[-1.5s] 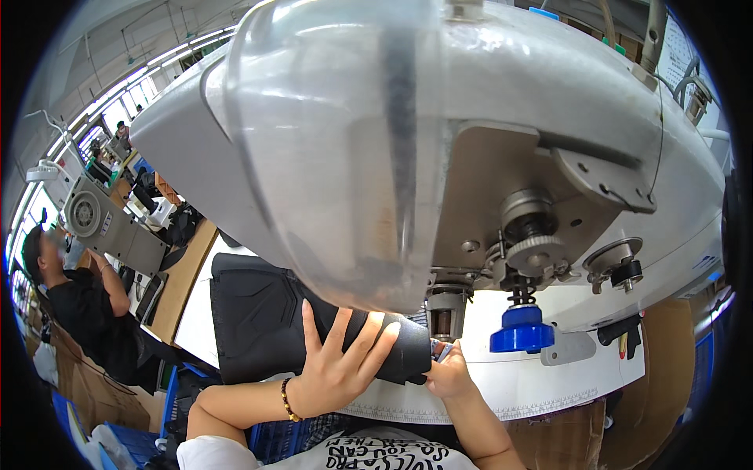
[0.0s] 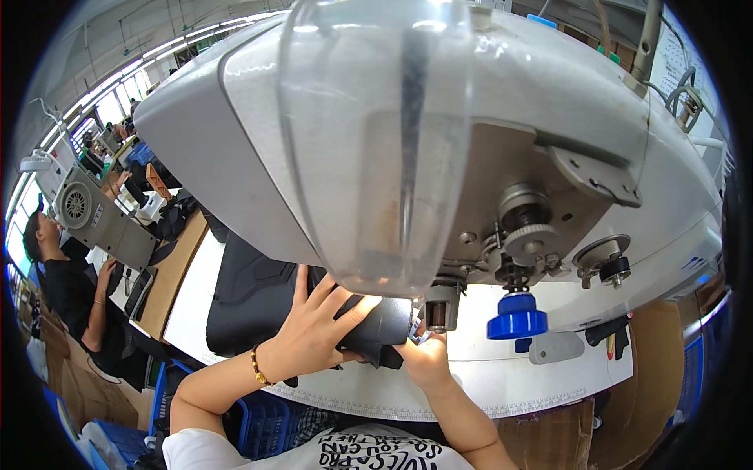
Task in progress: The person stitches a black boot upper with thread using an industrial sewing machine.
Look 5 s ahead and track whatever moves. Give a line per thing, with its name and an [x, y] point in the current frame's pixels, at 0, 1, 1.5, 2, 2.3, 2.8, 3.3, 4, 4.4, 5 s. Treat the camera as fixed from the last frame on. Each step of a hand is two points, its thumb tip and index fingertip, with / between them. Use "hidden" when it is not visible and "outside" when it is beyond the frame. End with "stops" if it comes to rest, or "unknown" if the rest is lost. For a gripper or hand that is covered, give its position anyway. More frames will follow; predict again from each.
black boot upper: [294, 308] [297, 302] [293, 287] [332, 296] [313, 284] [315, 279] [311, 275] [292, 292] [285, 284] [273, 291]
thread snips: [420, 334] [428, 336] [420, 331] [392, 326] [396, 320] hidden hidden hidden [373, 347] [394, 353]
left hand: [355, 358]/[373, 304] [383, 368]/[394, 333] [360, 364]/[384, 325] [322, 344]/[362, 309] [359, 334]/[371, 301] [346, 304]/[365, 298] [347, 302]/[371, 290] [366, 322]/[375, 303] [310, 344]/[353, 290] [319, 357]/[370, 316]
right hand: [390, 332]/[389, 321] [402, 328]/[400, 341] [388, 323]/[386, 339] [367, 313]/[354, 321] [379, 324]/[367, 327] [427, 296]/[429, 281] [434, 277]/[431, 269] [438, 250]/[441, 245] [357, 337]/[362, 327] [361, 343]/[356, 332]

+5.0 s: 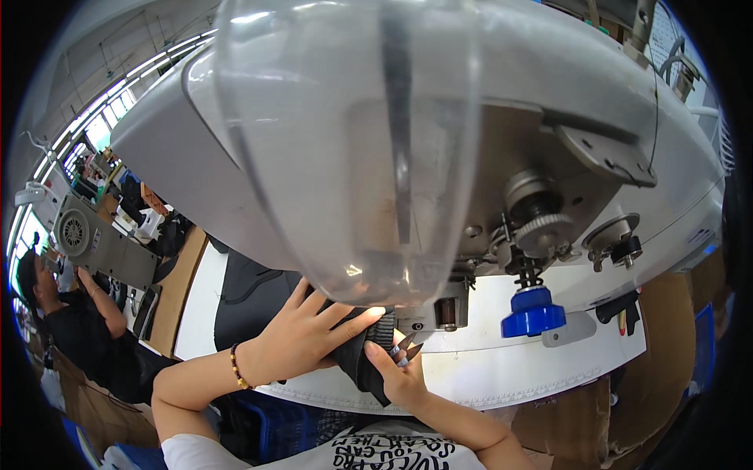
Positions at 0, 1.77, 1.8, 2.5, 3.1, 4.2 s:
black boot upper: [277, 300] [308, 331] [311, 332] [354, 355] [352, 384] [348, 372]
thread snips: [405, 350] [422, 317] [422, 317] [421, 271] [453, 303] hidden
left hand: [330, 362]/[377, 316] [350, 345]/[363, 284] [350, 345]/[360, 277] [350, 286]/[343, 245] [379, 300]/[377, 257] [385, 311]/[386, 283]
right hand: [370, 344]/[364, 333] [386, 321]/[381, 308] [389, 320]/[383, 310] [401, 331]/[416, 306] [414, 318]/[429, 312] [431, 312]/[436, 276]

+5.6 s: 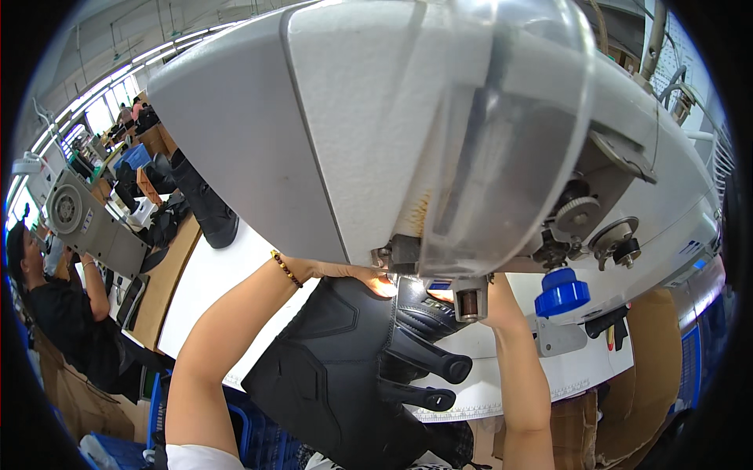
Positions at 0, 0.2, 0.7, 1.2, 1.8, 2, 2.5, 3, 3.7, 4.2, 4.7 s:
black boot upper: [351, 370] [350, 371] [306, 297] [316, 311] [311, 306] [298, 302] [292, 306] [294, 308] [293, 301] [293, 306] [288, 306]
thread snips: hidden hidden [433, 315] [444, 314] [438, 316] [436, 321] [438, 335] [440, 329] [432, 329] [426, 328] [433, 334]
left hand: [388, 292]/[392, 279] [390, 289]/[391, 268] [337, 411]/[347, 332] [369, 375]/[378, 365] [380, 342]/[381, 319] [369, 335]/[381, 307] [371, 347]/[389, 319] [376, 348]/[392, 317] [370, 341]/[388, 305] [370, 344]/[385, 310] [371, 347]/[387, 315]
right hand: [442, 294]/[447, 266] [441, 292]/[446, 264] [388, 316]/[399, 323] [397, 321]/[403, 312] [397, 324]/[399, 305] [396, 327]/[402, 304] [396, 338]/[400, 323] [400, 333]/[403, 328] [389, 325]/[400, 308] [384, 332]/[396, 305] [391, 339]/[399, 316]

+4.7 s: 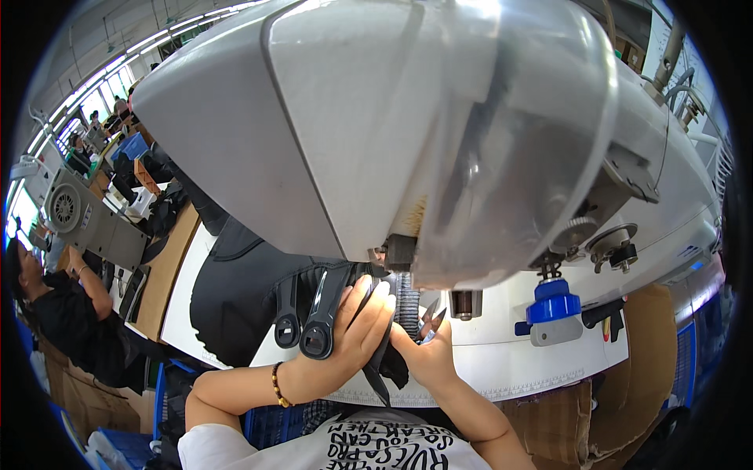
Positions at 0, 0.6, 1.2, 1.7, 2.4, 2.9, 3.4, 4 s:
thread snips: [432, 323] [425, 322] [431, 360] [438, 340] [426, 347] [428, 346] [429, 341] [431, 334]
right hand: [390, 327]/[398, 304] [384, 315]/[392, 296] [396, 362]/[395, 356] [407, 350]/[402, 350] [384, 347]/[383, 341] [390, 351]/[397, 315] [387, 337]/[394, 309] [400, 326]/[397, 323]

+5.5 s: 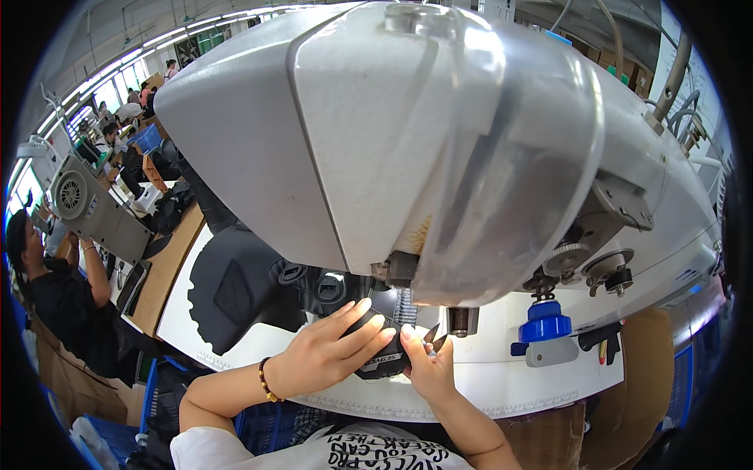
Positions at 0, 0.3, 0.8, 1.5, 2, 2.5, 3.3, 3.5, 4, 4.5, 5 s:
black boot upper: [292, 294] [291, 298] [296, 298] [294, 298] [291, 299] [284, 298] [352, 298] [350, 290] [371, 307] [405, 300] [390, 295]
thread snips: [433, 341] [438, 340] [445, 341] hidden hidden hidden [403, 329] [395, 328] hidden hidden hidden
left hand: [363, 353]/[387, 330] [367, 351]/[391, 326] [363, 338]/[387, 319] [373, 344]/[391, 324] [374, 340]/[398, 317] [365, 330]/[379, 317] [354, 286]/[371, 269] [358, 279]/[367, 264] [369, 313]/[376, 293] [374, 316]/[384, 303] [365, 316]/[380, 304]
right hand: [404, 333]/[397, 344] [403, 333]/[405, 327] [415, 331]/[413, 323] [414, 327]/[411, 319] [418, 325]/[414, 316] [408, 314]/[413, 311] [382, 308]/[372, 323] [375, 304]/[362, 318] [421, 341]/[426, 313] [453, 301]/[459, 272] [446, 308]/[453, 293]

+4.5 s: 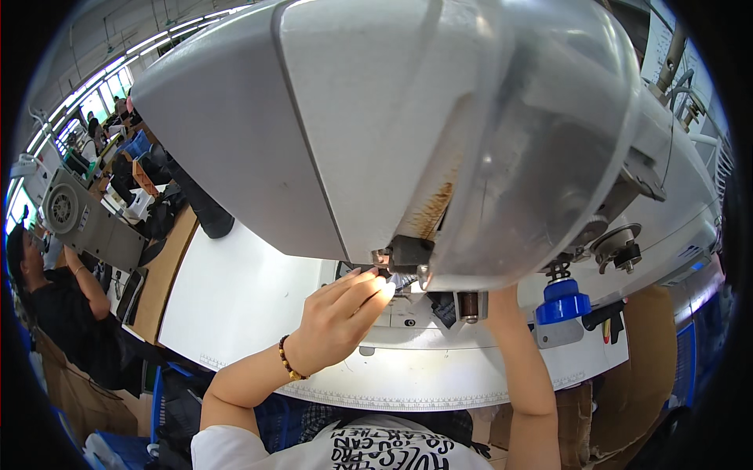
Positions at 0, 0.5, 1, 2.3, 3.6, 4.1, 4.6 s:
black boot upper: [406, 288] [390, 284] hidden [282, 272] [275, 306] [274, 298] [275, 291]
left hand: [375, 307]/[384, 293] [366, 307]/[381, 294] [366, 301]/[384, 287] [360, 292]/[365, 286] [371, 319]/[386, 305] [348, 316]/[382, 295] [347, 315]/[376, 298]
right hand: [453, 286]/[458, 256] [448, 293]/[453, 278] [454, 277]/[458, 281] [446, 308]/[450, 275] [396, 313]/[395, 319] [383, 318]/[386, 312] [386, 311]/[388, 300]

